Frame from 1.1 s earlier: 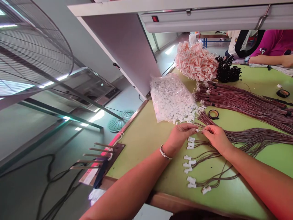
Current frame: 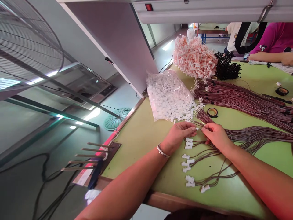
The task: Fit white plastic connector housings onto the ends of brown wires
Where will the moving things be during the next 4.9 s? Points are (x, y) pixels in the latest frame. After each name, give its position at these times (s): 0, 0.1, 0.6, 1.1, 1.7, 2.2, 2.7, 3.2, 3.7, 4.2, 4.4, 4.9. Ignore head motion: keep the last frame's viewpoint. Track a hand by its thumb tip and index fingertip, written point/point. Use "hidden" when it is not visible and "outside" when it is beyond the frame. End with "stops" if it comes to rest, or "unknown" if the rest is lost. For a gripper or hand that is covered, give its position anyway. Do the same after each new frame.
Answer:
left hand: (197, 129)/(196, 128) (198, 129)/(196, 129) (199, 133)/(198, 134) (200, 132)/(197, 132) (199, 133)/(197, 133) (198, 131)/(195, 132) (197, 131)/(196, 132) (201, 132)/(198, 132) (201, 130)/(197, 133) (200, 130)/(196, 133) (200, 131)/(196, 134) (200, 130)/(196, 136)

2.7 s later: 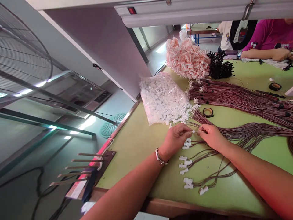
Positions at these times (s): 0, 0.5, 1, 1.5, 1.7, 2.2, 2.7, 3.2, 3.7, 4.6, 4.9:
white plastic connector housing: (193, 131) (195, 133) (194, 133) (194, 132) (194, 133) (194, 135) (193, 132) (195, 134) (190, 157) hidden hidden
white plastic connector housing: hidden hidden hidden hidden hidden hidden hidden hidden hidden (181, 124) (186, 128)
brown wire: (197, 132) (198, 133) (197, 133) (198, 133) (197, 133) (198, 135) (198, 133) (198, 134) (201, 153) hidden hidden
left hand: (193, 132)/(192, 133) (197, 133)/(194, 134) (196, 132)/(193, 134) (196, 131)/(192, 135) (196, 132)/(192, 136) (196, 132)/(192, 137) (196, 134)/(195, 133) (198, 135)/(197, 134) (190, 151)/(191, 151) (185, 126)/(185, 123) (187, 128)/(187, 125)

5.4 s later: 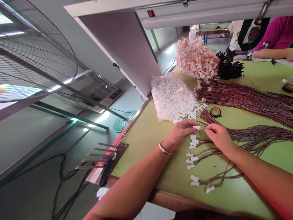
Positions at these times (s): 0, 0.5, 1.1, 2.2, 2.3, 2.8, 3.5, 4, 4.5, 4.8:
white plastic connector housing: (196, 128) (197, 129) (201, 132) (199, 132) (199, 132) (200, 132) (202, 132) (199, 134) (193, 149) (193, 149)
brown wire: (203, 129) (203, 129) (204, 132) (203, 132) (202, 131) (204, 131) (205, 132) (203, 134) (205, 151) (205, 151)
left hand: (198, 130)/(197, 126) (198, 130)/(198, 127) (200, 132)/(201, 133) (201, 132)/(200, 132) (201, 131)/(200, 131) (202, 131)/(200, 131) (203, 133)/(202, 132) (200, 134)/(200, 135) (181, 122)/(183, 125) (184, 122)/(185, 122)
right hand: (206, 131)/(206, 135) (206, 131)/(207, 135) (204, 134)/(206, 138) (207, 133)/(206, 137) (207, 133)/(207, 138) (207, 132)/(206, 137) (205, 132)/(205, 137) (204, 134)/(204, 138) (201, 131)/(202, 131) (200, 133)/(201, 132)

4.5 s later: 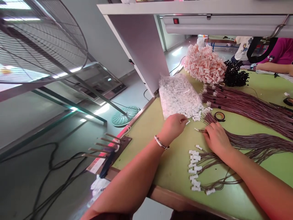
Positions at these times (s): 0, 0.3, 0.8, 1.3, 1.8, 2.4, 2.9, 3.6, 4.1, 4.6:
white plastic connector housing: (188, 122) (190, 122) (190, 123) (190, 123) (200, 129) (196, 125) (202, 131) (201, 128) (201, 126) (202, 130)
brown wire: (202, 131) (200, 134) (205, 130) (205, 128) (208, 130) (206, 128) (207, 128) (206, 130) (207, 128) (207, 131)
left hand: (186, 122)/(188, 125) (189, 122)/(189, 123) (188, 122)/(191, 122) (193, 124)/(195, 123) (197, 127)/(199, 129) (198, 126)/(200, 127) (204, 131)/(204, 131) (202, 126)/(200, 127) (203, 130)/(202, 127) (203, 131)/(203, 131)
right hand: (205, 133)/(206, 133) (203, 135)/(204, 134) (206, 132)/(206, 131) (207, 130)/(203, 128) (210, 134)/(212, 135) (209, 131)/(207, 132) (208, 129)/(209, 136) (209, 131)/(210, 136) (212, 131)/(210, 133) (207, 131)/(210, 137)

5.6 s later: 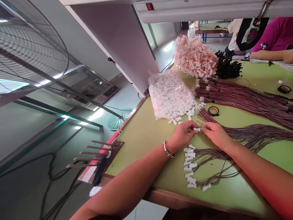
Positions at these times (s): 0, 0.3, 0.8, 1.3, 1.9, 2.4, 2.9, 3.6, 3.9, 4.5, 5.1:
white plastic connector housing: (197, 130) (196, 128) (196, 127) (197, 129) (188, 148) (187, 140) (187, 140) (187, 140) (187, 140) (187, 140) hidden
white plastic connector housing: hidden hidden hidden hidden hidden hidden (194, 125) (197, 127) (197, 127) (196, 127) (199, 129)
brown wire: (202, 130) (202, 128) (201, 127) (203, 129) (200, 144) (201, 141) stops
left hand: (199, 131)/(198, 130) (200, 130)/(197, 128) (199, 129)/(196, 127) (200, 131)/(199, 129) (187, 143)/(188, 143) (188, 119)/(191, 115) (194, 125)/(193, 124) (197, 127)/(196, 126) (198, 129)/(197, 126) (198, 130)/(197, 127) (199, 130)/(202, 130)
right hand: (200, 128)/(206, 134) (202, 128)/(203, 132) (202, 127)/(202, 131) (202, 128)/(204, 134) (201, 127)/(200, 128) (201, 127)/(202, 130) (203, 129)/(206, 132) (205, 128)/(204, 132) (204, 128)/(204, 132) (203, 128)/(204, 133) (201, 130)/(204, 134)

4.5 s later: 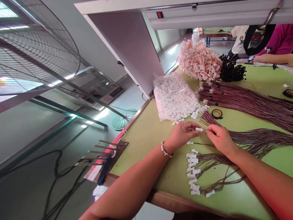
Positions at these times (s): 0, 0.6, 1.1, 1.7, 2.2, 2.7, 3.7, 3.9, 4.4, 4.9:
white plastic connector housing: (199, 130) (204, 132) (201, 131) (202, 132) (194, 149) (196, 145) stops
white plastic connector housing: hidden hidden hidden hidden hidden (187, 124) (200, 131) stops
brown wire: (205, 130) (207, 132) (205, 132) (206, 132) (205, 147) (206, 143) stops
brown wire: hidden hidden hidden hidden (203, 128) (201, 130) (204, 131) stops
left hand: (201, 132)/(201, 129) (202, 133)/(205, 133) (201, 133)/(204, 133) (201, 133)/(203, 132) (193, 146)/(193, 147) (188, 126)/(190, 127) (200, 131)/(201, 132) (204, 132)/(203, 133) (204, 135)/(204, 134) (200, 134)/(200, 134)

